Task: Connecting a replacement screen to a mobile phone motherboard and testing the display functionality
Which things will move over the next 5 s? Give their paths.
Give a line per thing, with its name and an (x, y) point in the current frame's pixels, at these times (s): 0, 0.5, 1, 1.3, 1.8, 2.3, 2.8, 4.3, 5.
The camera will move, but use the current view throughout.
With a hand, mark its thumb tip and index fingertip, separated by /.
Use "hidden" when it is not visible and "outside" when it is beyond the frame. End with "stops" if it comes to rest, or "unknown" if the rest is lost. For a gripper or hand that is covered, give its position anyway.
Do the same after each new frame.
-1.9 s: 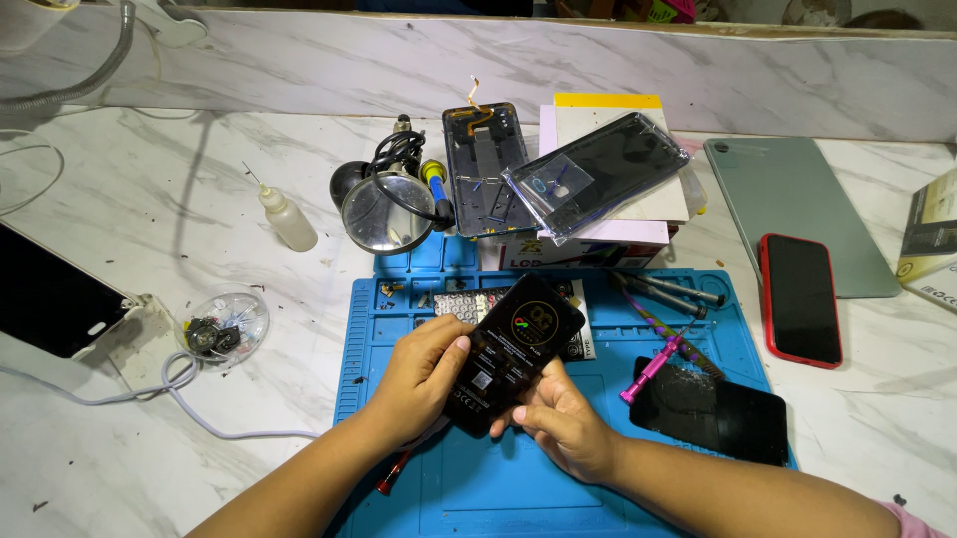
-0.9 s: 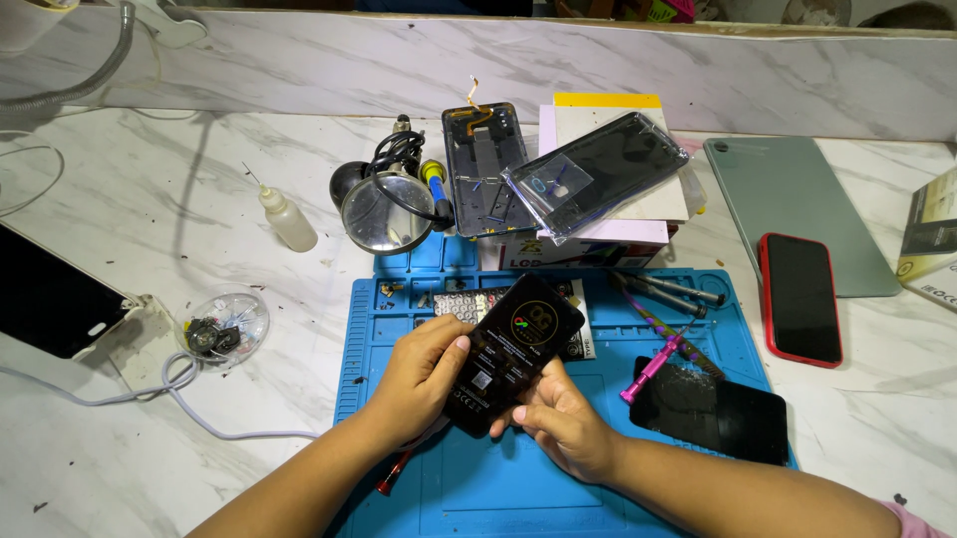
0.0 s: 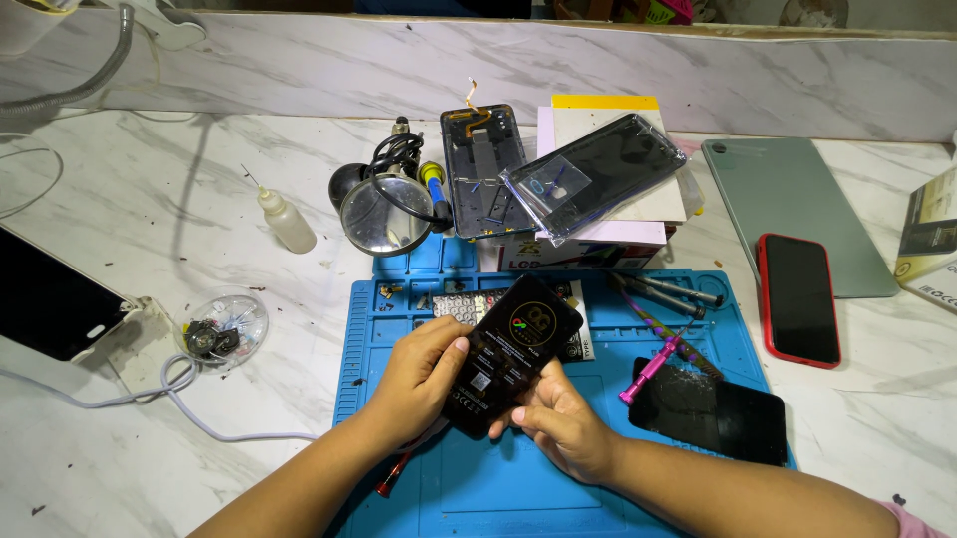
left hand: (466, 338)/(478, 351) (466, 338)/(481, 349) (465, 339)/(479, 350) (466, 338)/(478, 351) (465, 338)/(477, 351) (479, 404)/(490, 335) (474, 342)/(483, 351) stops

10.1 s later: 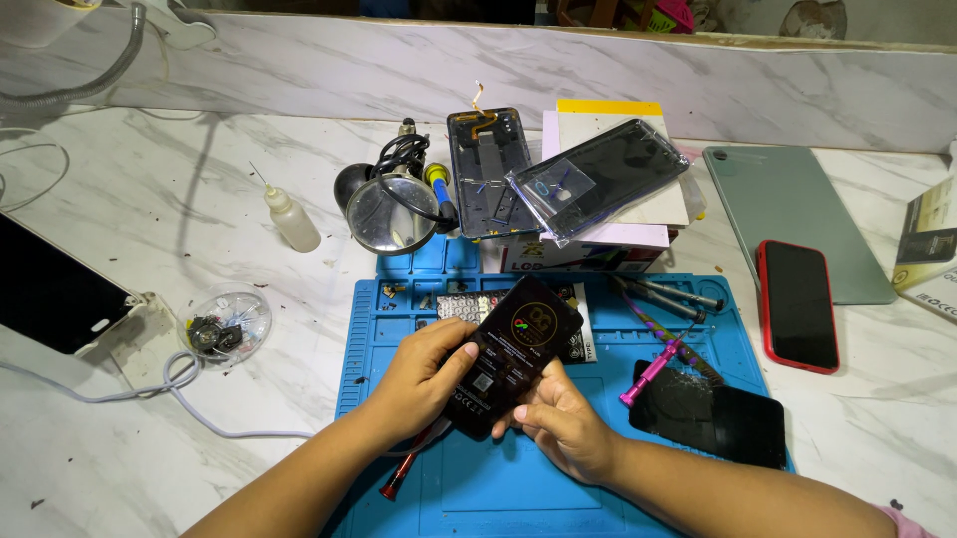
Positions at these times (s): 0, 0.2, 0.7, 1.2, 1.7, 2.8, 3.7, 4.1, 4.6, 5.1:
left hand: (474, 346)/(483, 352) (473, 344)/(485, 349) (468, 340)/(484, 350) (469, 341)/(481, 354) (462, 343)/(483, 350) (473, 340)/(485, 360) (471, 338)/(474, 364) (472, 341)/(480, 369) (468, 340)/(484, 365) (441, 410)/(472, 330)
right hand: (516, 411)/(505, 362) (516, 411)/(504, 362) (516, 411)/(506, 363) (515, 411)/(506, 361) (517, 414)/(509, 367) (537, 373)/(498, 371) (517, 408)/(498, 385) (492, 429)/(507, 367) (506, 426)/(502, 386) (511, 423)/(502, 354)

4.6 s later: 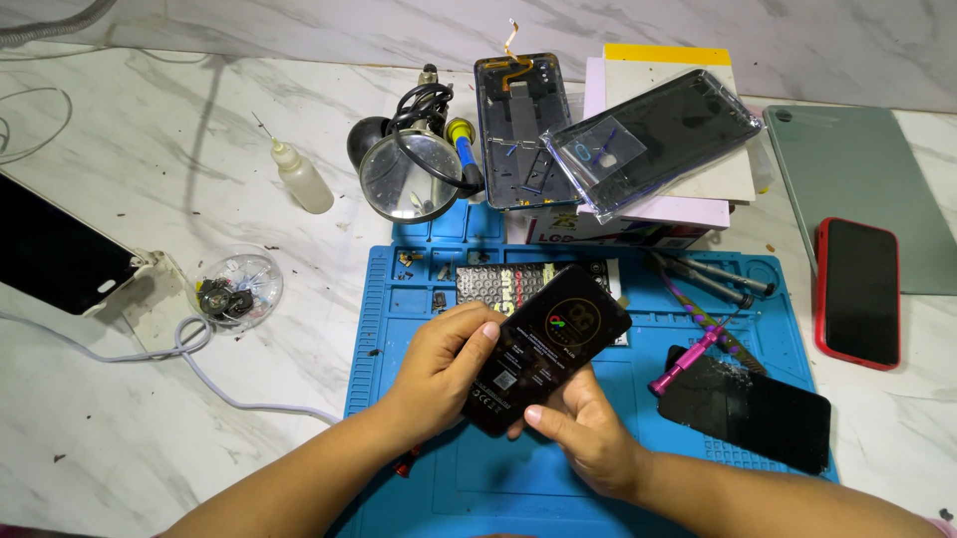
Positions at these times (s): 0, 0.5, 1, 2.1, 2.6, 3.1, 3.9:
left hand: (495, 324)/(510, 349) (463, 396)/(499, 311) (481, 362)/(491, 344) (474, 357)/(489, 304) (451, 395)/(491, 342) (477, 363)/(481, 353) (508, 374)/(469, 353)
right hand: (530, 413)/(527, 369) (537, 412)/(529, 335) (534, 416)/(526, 340) (534, 428)/(523, 351) (542, 412)/(535, 337) (541, 416)/(529, 340) (537, 418)/(528, 349)

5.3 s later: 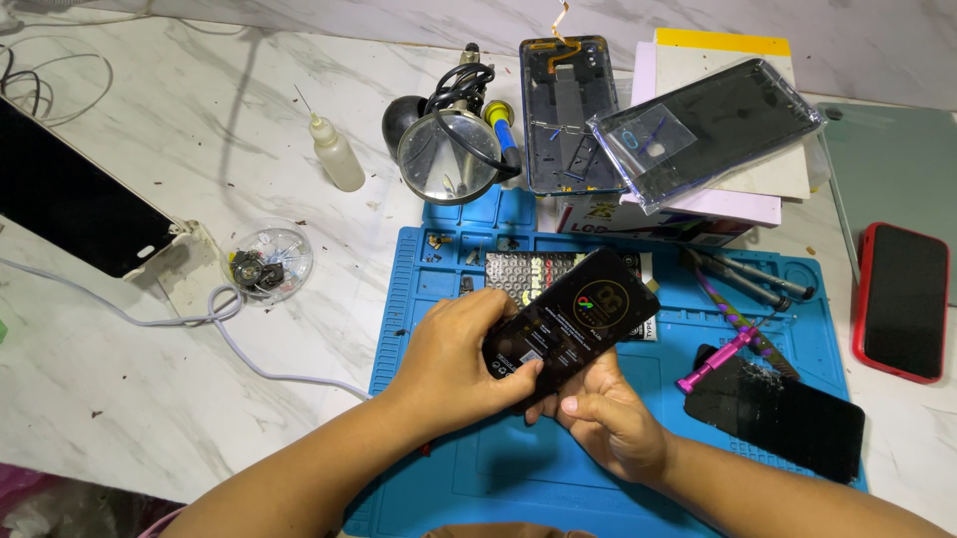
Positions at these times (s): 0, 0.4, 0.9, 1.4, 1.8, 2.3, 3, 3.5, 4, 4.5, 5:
black smartphone with replacement screen: (568, 330) (567, 330) (566, 334) (566, 333) (568, 333) (567, 332) (566, 330) (576, 323) (586, 308) stops
left hand: (536, 363)/(499, 341) (534, 359)/(503, 337) (523, 343)/(498, 341) (538, 357)/(501, 341) (520, 340)/(500, 342) (532, 354)/(497, 341) (534, 353)/(499, 341) (509, 360)/(520, 325) (533, 381)/(532, 304) (534, 382)/(530, 302) (533, 374)/(530, 305)
right hand: (564, 405)/(555, 338) (564, 406)/(559, 337) (564, 410)/(553, 339) (562, 409)/(554, 334) (563, 409)/(554, 341) (562, 408)/(556, 340) (564, 407)/(554, 340) (575, 394)/(566, 318) (583, 382)/(583, 310) stops

